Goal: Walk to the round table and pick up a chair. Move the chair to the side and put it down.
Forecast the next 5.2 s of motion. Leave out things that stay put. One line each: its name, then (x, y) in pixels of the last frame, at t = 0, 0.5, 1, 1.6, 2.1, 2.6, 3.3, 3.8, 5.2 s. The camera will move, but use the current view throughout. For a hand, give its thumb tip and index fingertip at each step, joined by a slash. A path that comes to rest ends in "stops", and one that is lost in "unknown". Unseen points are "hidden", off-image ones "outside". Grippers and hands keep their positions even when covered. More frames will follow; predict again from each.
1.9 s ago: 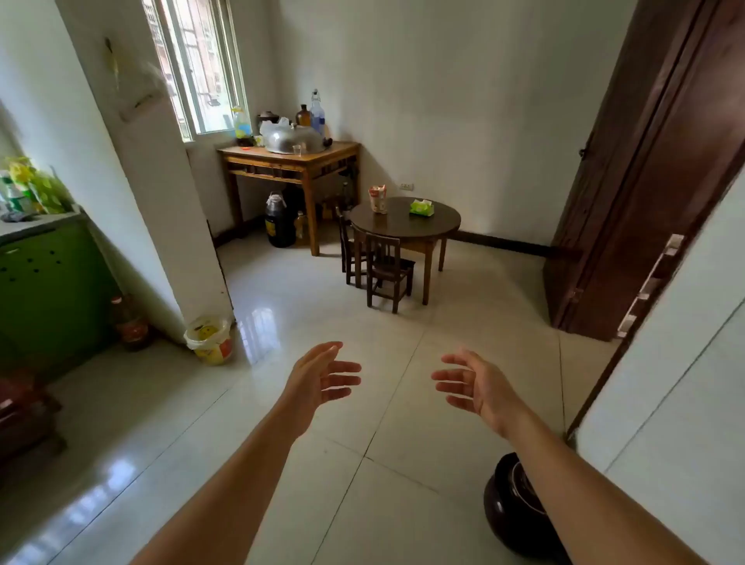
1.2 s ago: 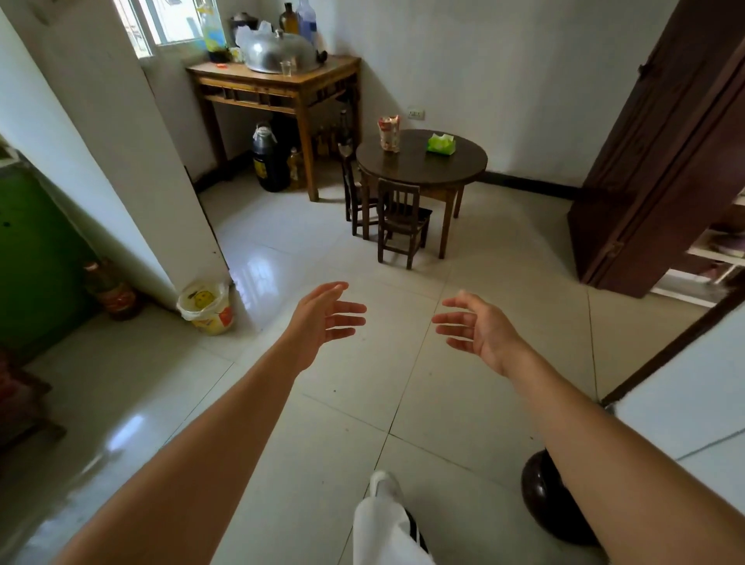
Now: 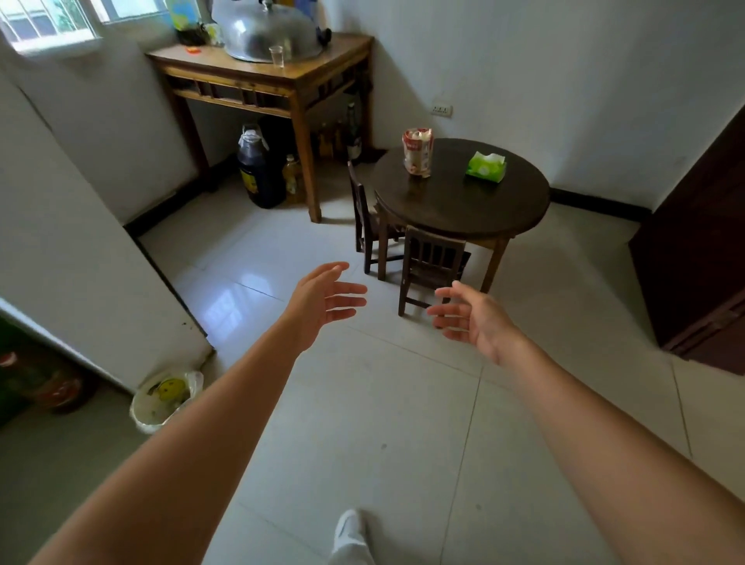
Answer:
small dark wooden chair: (432, 269) (432, 269) (432, 269) (432, 269) (432, 269) (444, 275) (433, 298) (429, 341) (429, 340)
left hand: (340, 268)/(353, 266) (325, 185)/(337, 189) (363, 133)/(371, 134) (410, 140)/(417, 142) (429, 184)/(435, 185) (424, 240)/(428, 242) (419, 276)/(425, 277) (409, 327)/(419, 328) (394, 173)/(398, 180)
right hand: (452, 280)/(433, 293) (411, 200)/(398, 211) (421, 152)/(412, 160) (449, 165)/(442, 171) (446, 203)/(448, 206) (437, 234)/(457, 247) (435, 271)/(459, 283) (428, 322)/(452, 339) (413, 182)/(431, 194)

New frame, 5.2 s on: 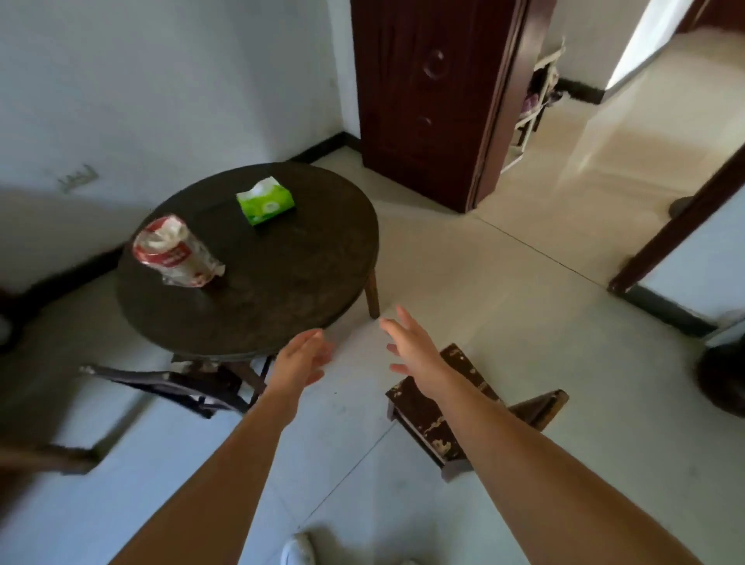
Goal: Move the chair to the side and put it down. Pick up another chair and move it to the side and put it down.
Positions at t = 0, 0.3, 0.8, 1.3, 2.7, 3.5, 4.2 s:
small dark wooden chair with large paint chips: (192, 384) (192, 384) (192, 384) (192, 384) (225, 374) (216, 457) outside
left hand: (319, 333)/(323, 332) (164, 354)/(179, 352) outside outside (115, 383)/(132, 372) (67, 524)/(89, 511) outside
right hand: (382, 317)/(397, 302) (240, 325)/(252, 314) (39, 361)/(73, 350) outside/(16, 340) (128, 362)/(163, 382) (93, 495)/(141, 481) outside

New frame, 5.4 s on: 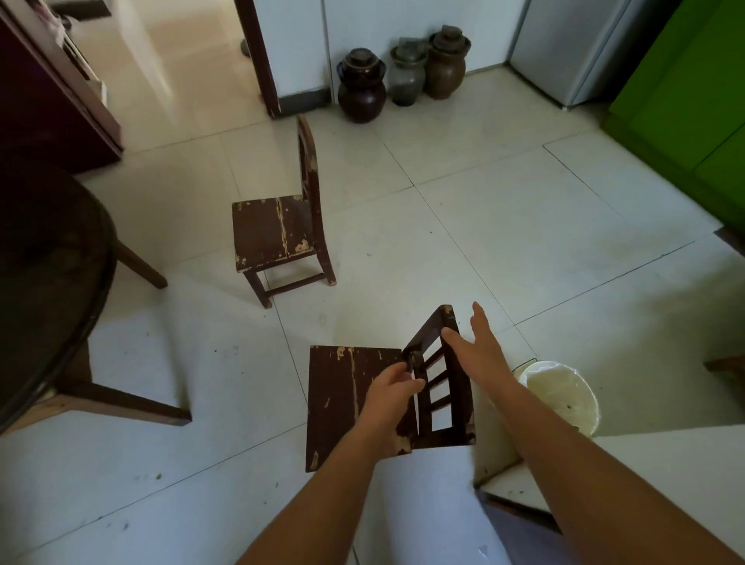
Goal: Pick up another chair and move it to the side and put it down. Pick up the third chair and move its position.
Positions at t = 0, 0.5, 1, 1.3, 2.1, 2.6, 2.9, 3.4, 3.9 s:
small dark wooden chair: (286, 231) (286, 231) (286, 231) (286, 231) (286, 231) (288, 216) (301, 224) (355, 275) (367, 287)
left hand: (422, 381)/(410, 362) (225, 294)/(227, 281) (121, 170)/(139, 165) (160, 140)/(174, 136) (290, 112)/(289, 112) (312, 150)/(307, 141) (330, 154)/(325, 144) (403, 211)/(394, 197) (429, 237)/(420, 222)
right hand: (441, 326)/(472, 299) (343, 264)/(370, 245) (230, 182)/(265, 180) (244, 144)/(271, 145) (301, 132)/(322, 126) (304, 161)/(308, 149) (322, 167)/(323, 154) (394, 233)/(396, 211) (420, 254)/(434, 231)

